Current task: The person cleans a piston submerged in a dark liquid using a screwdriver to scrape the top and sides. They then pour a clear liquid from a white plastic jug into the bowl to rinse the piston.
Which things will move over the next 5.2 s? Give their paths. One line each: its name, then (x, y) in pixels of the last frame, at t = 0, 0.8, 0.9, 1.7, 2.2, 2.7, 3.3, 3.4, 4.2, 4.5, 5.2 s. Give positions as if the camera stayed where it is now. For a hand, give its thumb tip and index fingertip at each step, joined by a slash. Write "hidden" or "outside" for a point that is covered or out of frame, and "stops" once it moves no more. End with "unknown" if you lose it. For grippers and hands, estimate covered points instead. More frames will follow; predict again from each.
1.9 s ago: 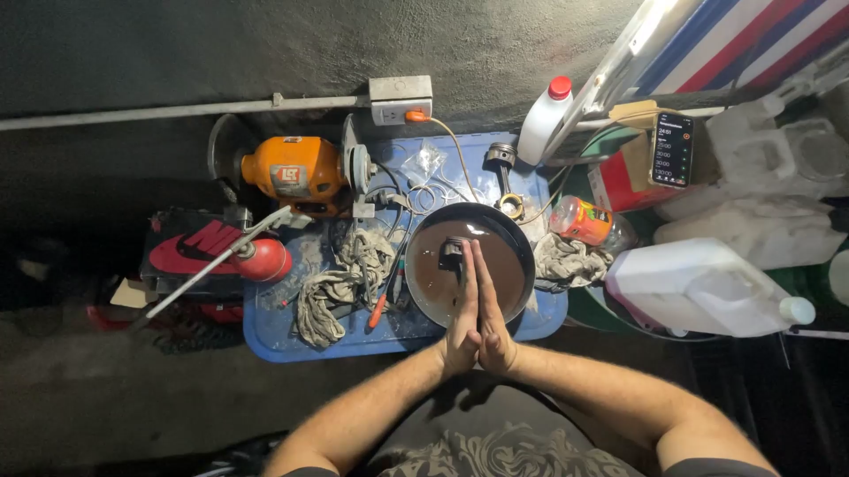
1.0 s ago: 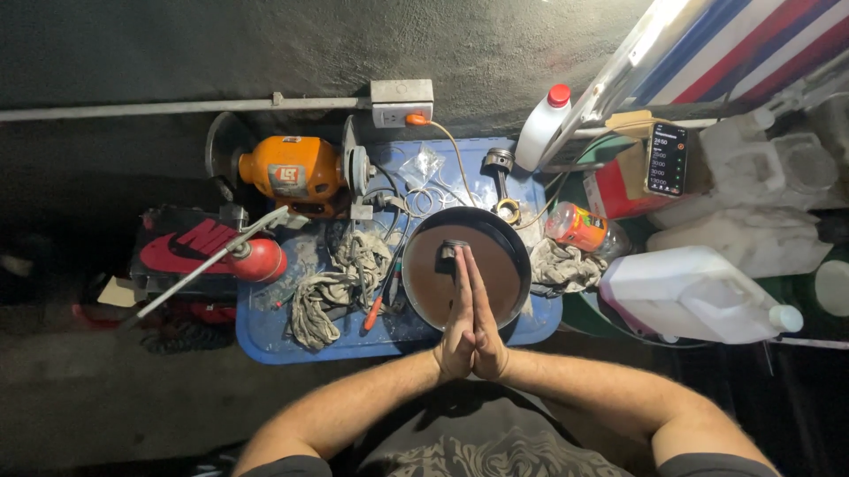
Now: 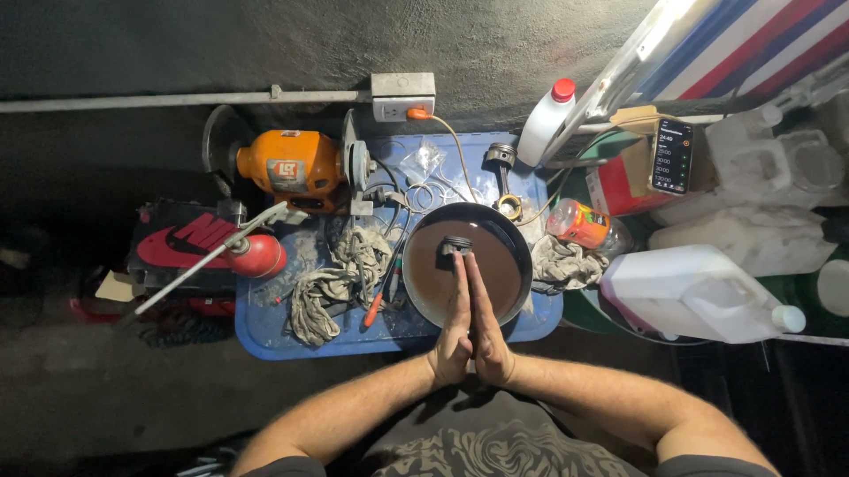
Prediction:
piston with connecting rod: (451, 257) (451, 257) (451, 257) (451, 257) (451, 257) (451, 257) (451, 257) (467, 272) (453, 249) (452, 256) (459, 259)
right hand: (475, 335)/(472, 260) (508, 340)/(495, 255) (510, 340)/(496, 254) (554, 324)/(538, 247) (582, 311)/(566, 244) (610, 309)/(569, 250) (462, 302)/(479, 286) (462, 300)/(478, 283) (457, 285)/(470, 282) (469, 286)/(480, 276) (470, 295)/(486, 277)

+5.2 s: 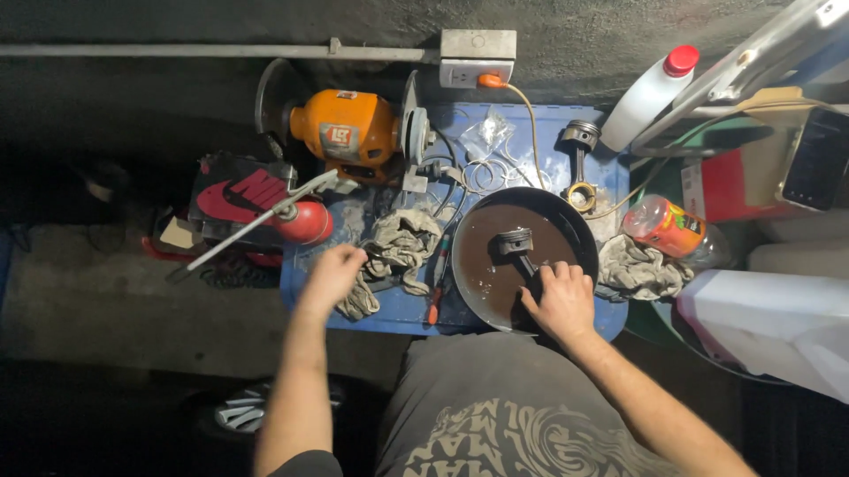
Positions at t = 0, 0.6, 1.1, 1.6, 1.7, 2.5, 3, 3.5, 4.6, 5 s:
stained grey rag: (389, 254) (398, 253) (397, 248) (375, 256) (378, 253) (372, 249) stops
small wire brush: hidden hidden hidden hidden hidden (455, 240) (477, 247) (480, 251) (458, 233) hidden
left hand: (363, 251)/(363, 258) (391, 263)/(390, 261) (420, 258)/(427, 273) (381, 259)/(358, 257) (351, 252)/(335, 243) (448, 258)/(439, 254) (469, 261)/(462, 259) (470, 267)/(461, 265) (456, 246)/(448, 247) (435, 257)/(427, 249)
right hand: (524, 291)/(545, 273) (515, 287)/(537, 260) (435, 264)/(432, 215) (396, 258)/(393, 241) (415, 266)/(409, 242) (524, 280)/(532, 272) (530, 281)/(548, 267) (523, 285)/(533, 274) (497, 272)/(514, 230) (499, 275)/(510, 232)

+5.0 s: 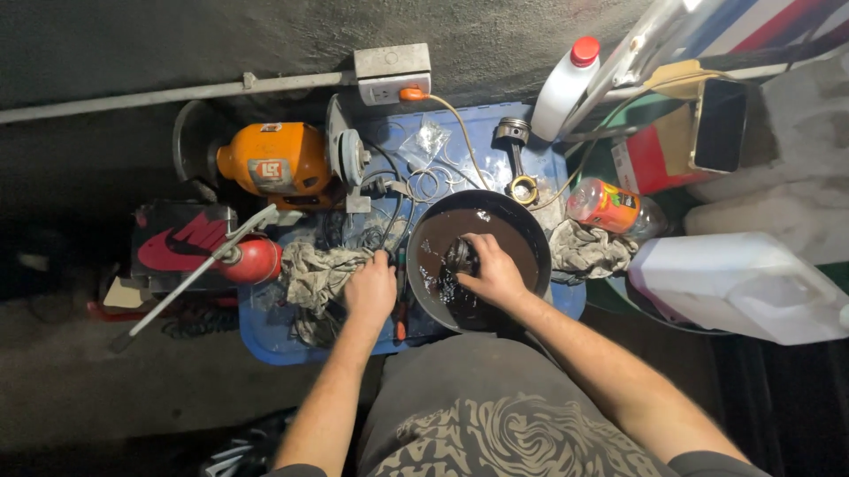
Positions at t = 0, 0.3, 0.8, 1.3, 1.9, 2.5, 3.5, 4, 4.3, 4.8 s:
piston with connecting rod: (463, 260) (473, 259) (478, 259) (482, 250) (494, 244) (491, 247) (500, 261) (495, 250) stops
orange-handled screwdriver: (402, 313) (402, 313) (390, 307) (404, 269) (426, 250) stops
left hand: (394, 274)/(385, 267) (401, 304)/(391, 299) (392, 309)/(378, 313) (389, 282)/(399, 275) (429, 252)/(413, 257) (434, 259)/(408, 264) (429, 252)/(403, 260) (436, 258)/(406, 262) (434, 256)/(407, 258) (430, 254)/(407, 254)
right hand: (459, 280)/(463, 236) (469, 278)/(476, 231) (459, 271)/(475, 235) (473, 261)/(484, 224) (489, 263)/(497, 219) (486, 267)/(498, 224) (515, 287)/(501, 233) (488, 277)/(505, 228) (477, 273)/(499, 228) (474, 267)/(498, 227)

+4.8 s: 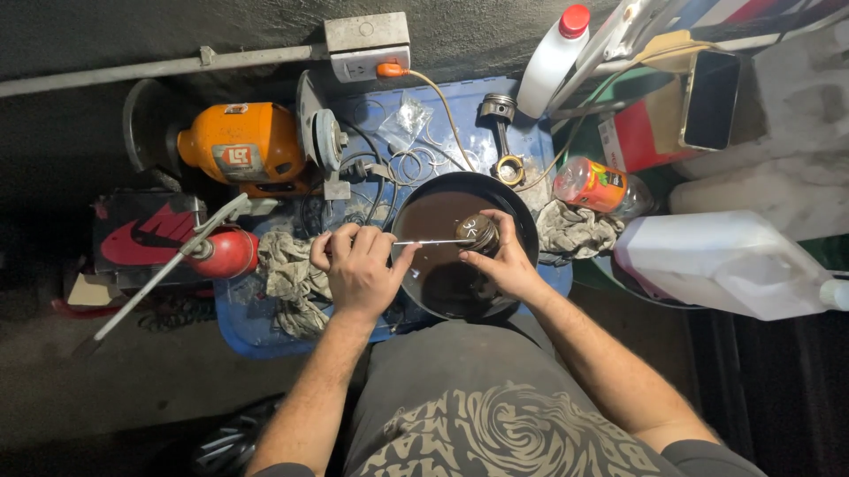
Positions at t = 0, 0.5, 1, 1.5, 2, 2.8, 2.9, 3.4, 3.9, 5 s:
piston with connecting rod: (478, 240) (479, 244) (488, 235) (491, 235) (490, 229) (484, 233) (485, 232) (464, 244) stops
orange-handled screwdriver: (409, 242) (417, 245) (431, 260) (435, 268) (444, 269) (447, 258) (448, 256) (452, 249) (455, 254) (476, 243)
left hand: (415, 245)/(391, 245) (416, 247)/(394, 250) (420, 273)/(420, 268) (426, 278)/(427, 276) (435, 278)/(444, 279) (449, 260)/(447, 271) (448, 257)/(446, 269) (454, 257)/(446, 269) (451, 262)/(450, 238) (454, 265)/(449, 255)
right hand: (461, 255)/(484, 212) (462, 248)/(481, 217) (505, 231)/(497, 212) (505, 233)/(499, 212) (506, 228)/(495, 205) (492, 226)/(478, 212) (488, 221)/(485, 215) (467, 260)/(463, 221) (464, 262)/(461, 232) (463, 257)/(462, 229)

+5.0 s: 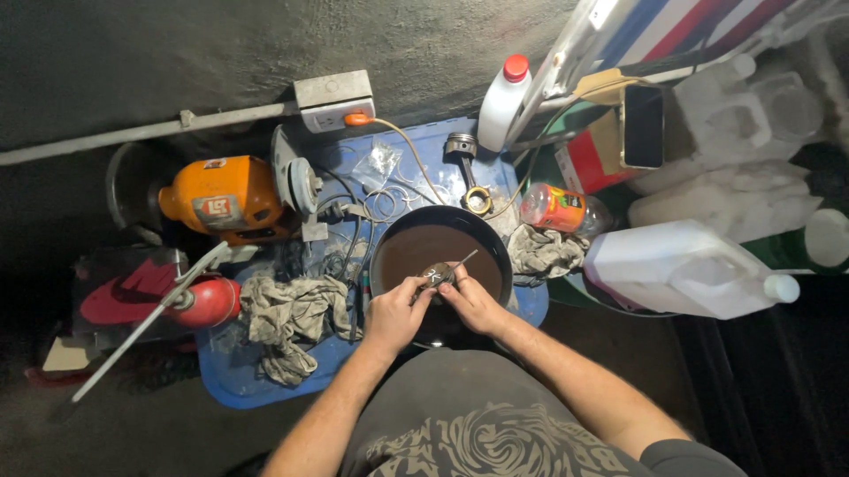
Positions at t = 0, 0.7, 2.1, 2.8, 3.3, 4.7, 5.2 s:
piston with connecting rod: (439, 277) (440, 275) (437, 273) (457, 265) (447, 277) (442, 299) (454, 291)
orange-handled screwdriver: (451, 269) (455, 259) (447, 257) (403, 265) (414, 262) (412, 262) (415, 285)
thin metal piston ring: hidden hidden hidden hidden hidden (433, 282) (414, 250)
left hand: (432, 291)/(426, 283) (432, 284)/(424, 262) (431, 293)/(428, 275) (418, 279)/(409, 281) (430, 270)/(426, 283) (443, 281)/(446, 273) (404, 255)/(409, 258)
right hand: (440, 283)/(437, 257) (448, 280)/(441, 262) (436, 287)/(440, 255) (462, 276)/(464, 244) (447, 297)/(454, 251) (450, 304)/(442, 277) (463, 302)/(456, 263)

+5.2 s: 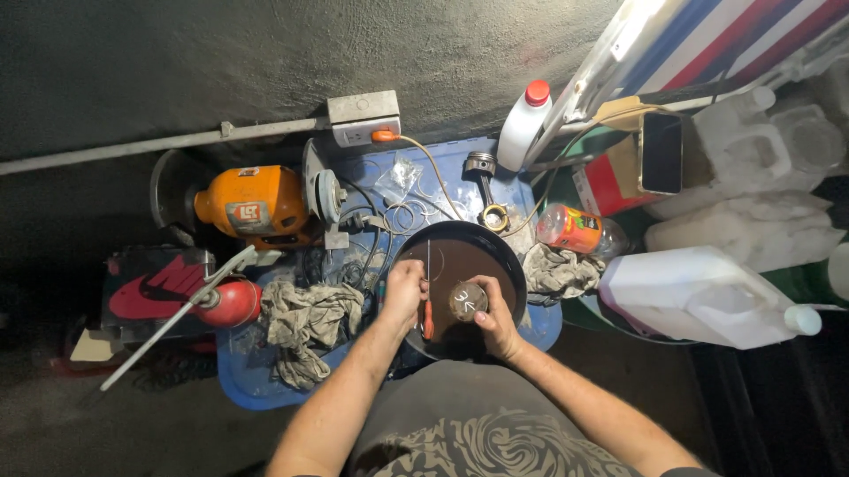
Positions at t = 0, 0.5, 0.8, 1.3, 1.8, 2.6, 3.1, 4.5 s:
piston with connecting rod: (467, 302) (466, 292) (478, 282) (484, 280) (486, 278) (485, 279) (485, 280) (472, 275)
orange-handled screwdriver: (428, 294) (429, 298) (429, 298) (432, 276) (430, 301) (433, 311) (417, 302) (436, 263)
thin metal piston ring: (428, 261) (403, 195) hidden hidden hidden hidden hidden hidden
left hand: (419, 265)/(423, 268) (404, 197)/(394, 192) (433, 273)/(420, 275) (425, 296)/(418, 293) (419, 313)/(415, 312) (425, 320)/(429, 327) (410, 305)/(409, 326) (466, 289)/(446, 272)
right hand: (475, 313)/(470, 275) (459, 311)/(473, 268) (463, 299)/(482, 258) (475, 287)/(483, 258) (495, 271)/(484, 258) (490, 275)/(480, 255) (475, 282)/(481, 262) (490, 281)/(475, 248)

